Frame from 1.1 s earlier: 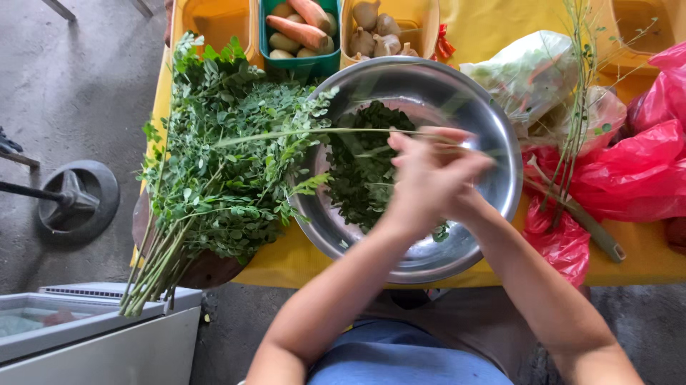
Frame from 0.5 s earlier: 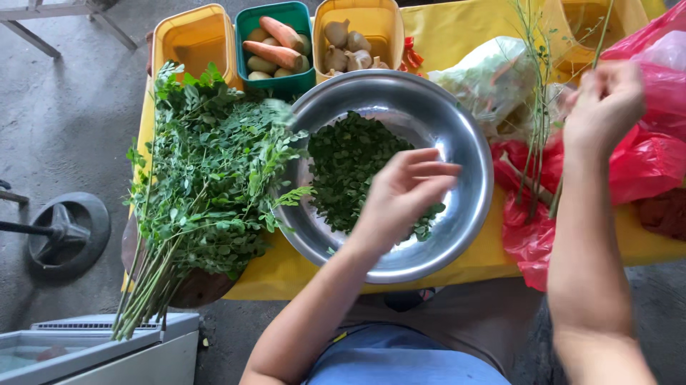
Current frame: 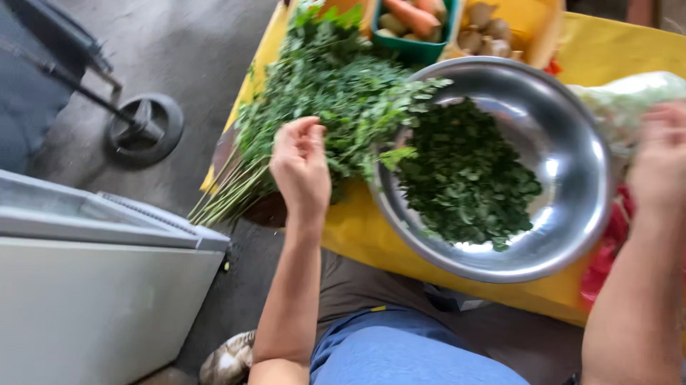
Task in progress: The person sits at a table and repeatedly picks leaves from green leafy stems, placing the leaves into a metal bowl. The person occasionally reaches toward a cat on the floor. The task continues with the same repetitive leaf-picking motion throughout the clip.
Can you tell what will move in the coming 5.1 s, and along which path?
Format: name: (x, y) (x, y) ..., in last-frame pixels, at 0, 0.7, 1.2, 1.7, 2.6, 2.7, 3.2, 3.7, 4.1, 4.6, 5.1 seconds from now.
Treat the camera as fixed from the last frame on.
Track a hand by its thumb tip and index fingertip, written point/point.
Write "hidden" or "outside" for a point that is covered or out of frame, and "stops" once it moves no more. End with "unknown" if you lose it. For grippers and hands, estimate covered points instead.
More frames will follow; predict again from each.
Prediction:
leafy green stem: hidden (335, 100) (427, 134) (459, 141) (451, 135) (450, 133) (439, 120) (438, 120) (435, 117) (438, 112) (414, 108)
left hand: (320, 135)/(317, 126) (305, 135)/(306, 133) (428, 158)/(422, 147) (456, 176)/(462, 172) (454, 182)/(453, 181) (454, 181)/(453, 181) (440, 159)/(440, 160) (436, 170)/(435, 169) (418, 163)/(419, 161) (408, 115)/(415, 104) (409, 149)/(410, 148)

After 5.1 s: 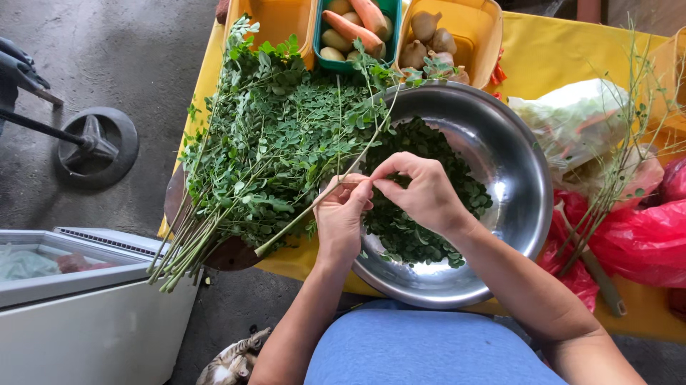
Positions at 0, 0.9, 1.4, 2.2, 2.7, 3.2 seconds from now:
leafy green stem: (366, 148) (359, 150) (353, 149) (353, 149) (353, 149) (368, 176)
left hand: (367, 183)/(368, 181) (383, 200)/(384, 195) (395, 200)/(395, 200) (365, 191)/(366, 191) (383, 206)/(384, 206) (371, 198)/(361, 171)
right hand: (380, 182)/(378, 178) (393, 204)/(389, 198) (409, 200)/(407, 195) (435, 203)/(433, 197) (383, 136)/(357, 131) (391, 180)/(378, 176)

